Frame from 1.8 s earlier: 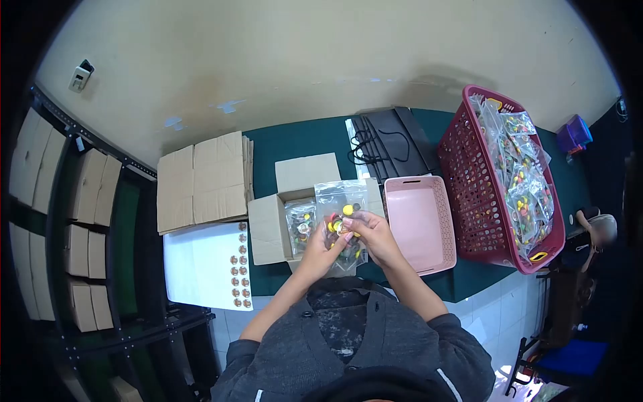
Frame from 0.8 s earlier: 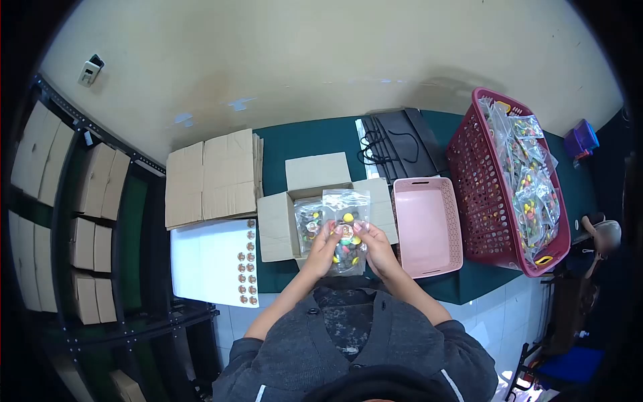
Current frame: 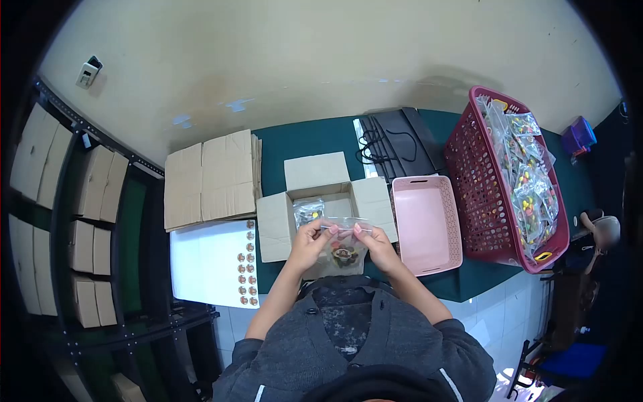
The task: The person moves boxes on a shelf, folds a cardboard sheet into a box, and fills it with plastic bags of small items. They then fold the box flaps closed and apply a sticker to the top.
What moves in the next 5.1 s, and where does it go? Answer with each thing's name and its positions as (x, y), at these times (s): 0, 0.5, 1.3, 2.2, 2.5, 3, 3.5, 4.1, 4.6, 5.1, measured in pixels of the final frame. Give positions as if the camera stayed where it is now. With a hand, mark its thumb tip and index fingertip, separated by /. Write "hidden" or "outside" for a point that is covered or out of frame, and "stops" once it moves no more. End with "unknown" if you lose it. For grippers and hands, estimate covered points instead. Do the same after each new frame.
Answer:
clear zip bag of colorful small items: (345, 244) (342, 228) (347, 238) (328, 239) (330, 233) (333, 226) (334, 209) (320, 229) (320, 229) (339, 210)
left hand: (335, 229)/(340, 230) (353, 240)/(344, 211) (351, 250)/(346, 223) (331, 241)/(333, 233) (328, 236)/(330, 234) (331, 244)/(334, 237) (336, 246)/(314, 229) (322, 232)/(326, 228) (318, 230)/(326, 225) (321, 230)/(312, 221)
right hand: (357, 226)/(341, 237) (357, 231)/(347, 213) (375, 209)/(359, 204) (350, 238)/(353, 252) (344, 239)/(341, 257) (344, 240)/(350, 261) (349, 228)/(352, 226) (336, 245)/(343, 246) (335, 245)/(336, 239) (348, 223)/(349, 205)

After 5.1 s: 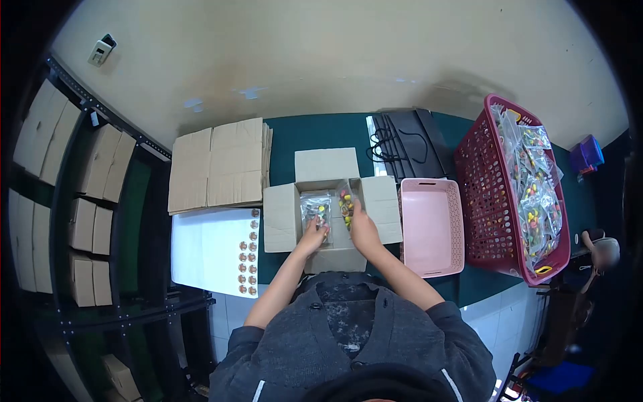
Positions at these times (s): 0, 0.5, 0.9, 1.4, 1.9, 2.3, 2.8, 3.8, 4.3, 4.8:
clear zip bag of colorful small items: (347, 206) (340, 215) (333, 217) stops
clear zip bag of colorful small items: hidden hidden hidden hidden hidden (537, 209) (466, 230) (302, 230) (320, 223) (316, 220)
left hand: (327, 224)/(317, 214) (326, 224)/(312, 216) (332, 236)/(308, 209) (332, 236)/(326, 220) (327, 224)/(327, 212) (324, 219)/(327, 207) (374, 225)/(379, 212) (292, 224)/(294, 221) (301, 216)/(309, 212) (306, 221)/(312, 214)
right hand: (355, 219)/(357, 202) (347, 228)/(352, 202) (342, 231)/(347, 206) (335, 234)/(331, 215) (524, 166)/(527, 158) (532, 218)/(537, 209) (474, 237)/(481, 212) (306, 229)/(305, 216) (335, 218)/(327, 212) (324, 220)/(326, 210)

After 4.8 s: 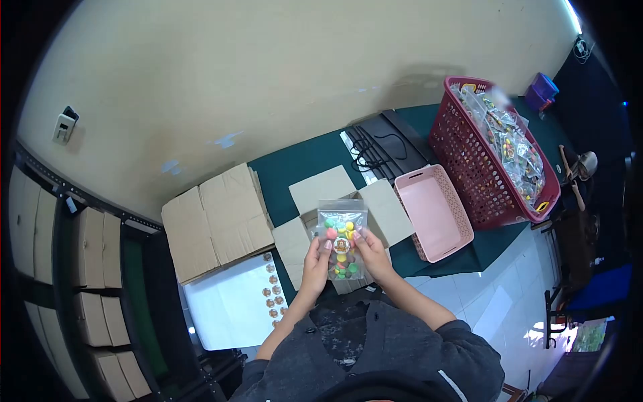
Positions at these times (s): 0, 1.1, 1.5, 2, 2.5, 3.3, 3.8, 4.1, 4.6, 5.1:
clear zip bag of colorful small items: (342, 241) (342, 248) (336, 250) (340, 260) (329, 249) (334, 262) (349, 240) (374, 224) (357, 232) (347, 231)
left hand: (334, 245)/(335, 237) (344, 259)/(338, 246) (323, 249)/(326, 248) (329, 256)/(325, 244) (313, 263)/(311, 236) (315, 258)/(320, 253) (321, 229)/(320, 212) (354, 246)/(364, 232) (348, 244)/(354, 237) (350, 254)/(344, 233)
right hand: (351, 239)/(346, 229) (347, 243)/(344, 238) (343, 247)/(338, 239) (341, 254)/(337, 253) (340, 252)/(332, 236) (351, 250)/(336, 253) (362, 247)/(352, 232) (383, 228)/(385, 207) (369, 237)/(367, 225) (356, 243)/(354, 231)

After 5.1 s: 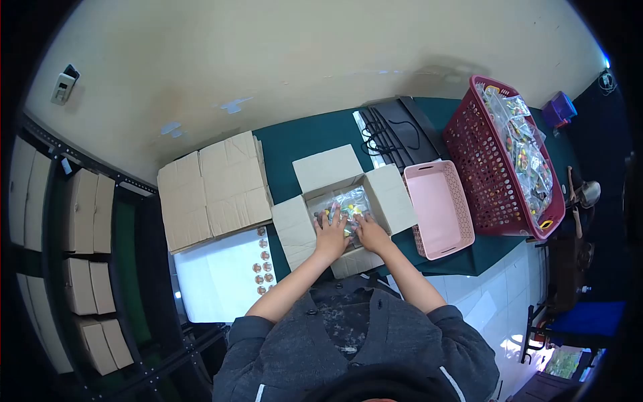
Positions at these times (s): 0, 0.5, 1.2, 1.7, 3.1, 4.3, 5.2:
clear zip bag of colorful small items: hidden hidden hidden (523, 165) (548, 146) (335, 230) (335, 244)
right hand: (356, 228)/(355, 216) (354, 229)/(353, 214) (526, 177)/(542, 170) (508, 173)/(517, 169) (542, 151)/(550, 146) (341, 230)/(333, 221) (337, 237)/(331, 227)

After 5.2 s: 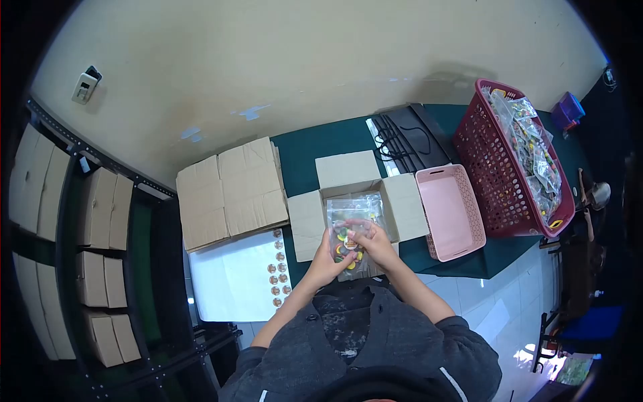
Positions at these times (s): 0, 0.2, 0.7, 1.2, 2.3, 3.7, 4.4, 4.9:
clear zip bag of colorful small items: (349, 241) (346, 239) (344, 238) (356, 245) (342, 236) (353, 204) stops
left hand: (353, 252)/(344, 229) (354, 251)/(342, 226) (335, 234)/(339, 226) (360, 259)/(349, 224) (340, 238)/(341, 230) (335, 201)/(315, 186) (355, 235)/(351, 219) (356, 239)/(355, 221)
right hand: (350, 235)/(345, 226) (351, 231)/(347, 224) (347, 236)/(347, 219) (363, 222)/(359, 219) (345, 232)/(344, 223) (385, 196)/(392, 185) (367, 218)/(364, 206) (524, 156)/(525, 151)

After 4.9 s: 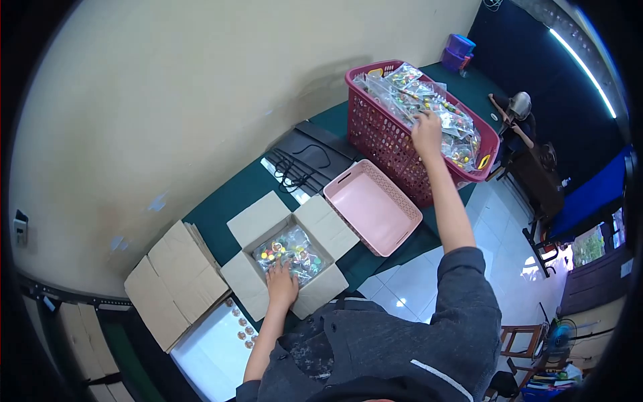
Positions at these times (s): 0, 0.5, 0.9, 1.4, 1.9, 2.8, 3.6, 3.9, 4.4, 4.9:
clear zip bag of colorful small items: hidden (442, 117) (433, 111) (460, 135) (311, 254) (261, 285) (271, 286) (282, 283) (279, 294) (265, 271)
left hand: (295, 277)/(286, 261) (289, 276)/(281, 262) (287, 270)/(279, 257) (289, 268)/(280, 251) (317, 285)/(293, 253) (249, 286)/(255, 279) (259, 289)/(261, 279) (288, 290)/(276, 279) (266, 287)/(268, 287) (276, 278)/(258, 260)
right hand: (417, 122)/(417, 117) (439, 128)/(440, 123) (452, 112)/(454, 105) (475, 130)/(481, 113) (310, 239)/(301, 236) (266, 280)/(261, 278) (272, 284)/(262, 275) (274, 277)/(267, 271) (285, 280)/(278, 282) (270, 282)/(259, 251)

